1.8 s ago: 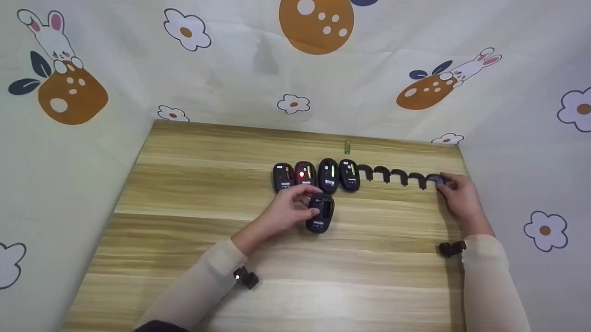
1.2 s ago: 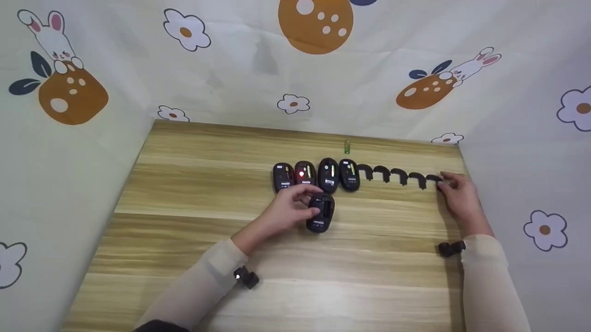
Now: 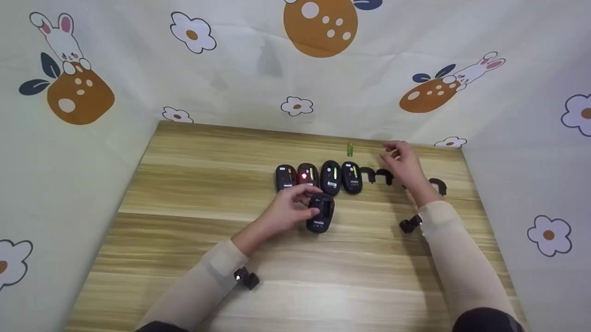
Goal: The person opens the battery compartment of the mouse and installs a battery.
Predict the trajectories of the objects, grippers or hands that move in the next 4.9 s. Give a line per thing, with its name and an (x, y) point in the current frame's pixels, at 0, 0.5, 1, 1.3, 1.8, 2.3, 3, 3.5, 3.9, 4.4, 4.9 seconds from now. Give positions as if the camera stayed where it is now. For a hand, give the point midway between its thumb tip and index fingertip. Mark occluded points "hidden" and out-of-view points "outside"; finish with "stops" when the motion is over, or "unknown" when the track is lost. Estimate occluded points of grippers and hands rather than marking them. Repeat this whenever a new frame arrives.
green AA battery: (350, 149) (350, 149) (350, 149) (350, 149) (350, 148) (354, 146) (360, 145) (356, 153) (351, 162) (345, 175) (335, 191)
right hand: (379, 152) (357, 149) (347, 149) (345, 150) (344, 151) (349, 150) (353, 148) (350, 157) (346, 166) (341, 179) (333, 193)

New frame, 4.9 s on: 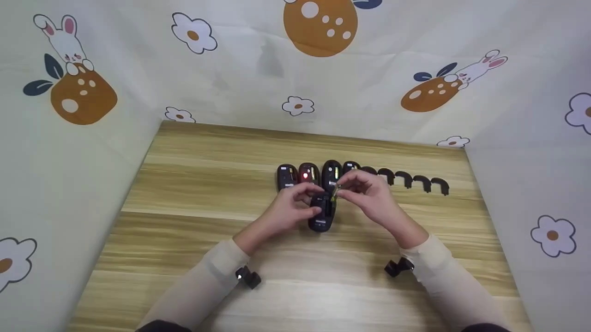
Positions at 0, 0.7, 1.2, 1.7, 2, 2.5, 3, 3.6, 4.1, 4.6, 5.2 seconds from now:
black wireless mouse: (322, 212) (322, 212) (323, 212) (322, 213) (322, 212) (322, 211) (323, 212) (320, 206) (317, 202) (307, 198) (292, 189)
green AA battery: (335, 191) (331, 202) (330, 203) (330, 206) (328, 207) (329, 207) (330, 207) (326, 199) (323, 195) (313, 190) (297, 181)
left hand: (319, 204) (319, 204) (319, 205) (319, 204) (319, 205) (320, 205) (320, 203) (315, 195) (312, 202) (300, 200) (285, 192)
right hand: (334, 192) (327, 201) (326, 203) (325, 207) (325, 202) (324, 203) (325, 201) (318, 209) (316, 205) (306, 200) (292, 191)

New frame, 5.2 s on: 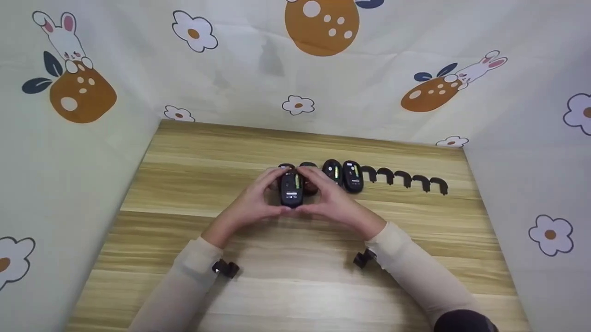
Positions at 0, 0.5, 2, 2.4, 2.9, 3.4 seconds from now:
black wireless mouse: (292, 188) (280, 183) (264, 175) stops
green AA battery: (297, 181) (286, 176) (270, 169) stops
left hand: (285, 191) (274, 186) (258, 178) stops
right hand: (293, 191) (281, 185) (263, 179) stops

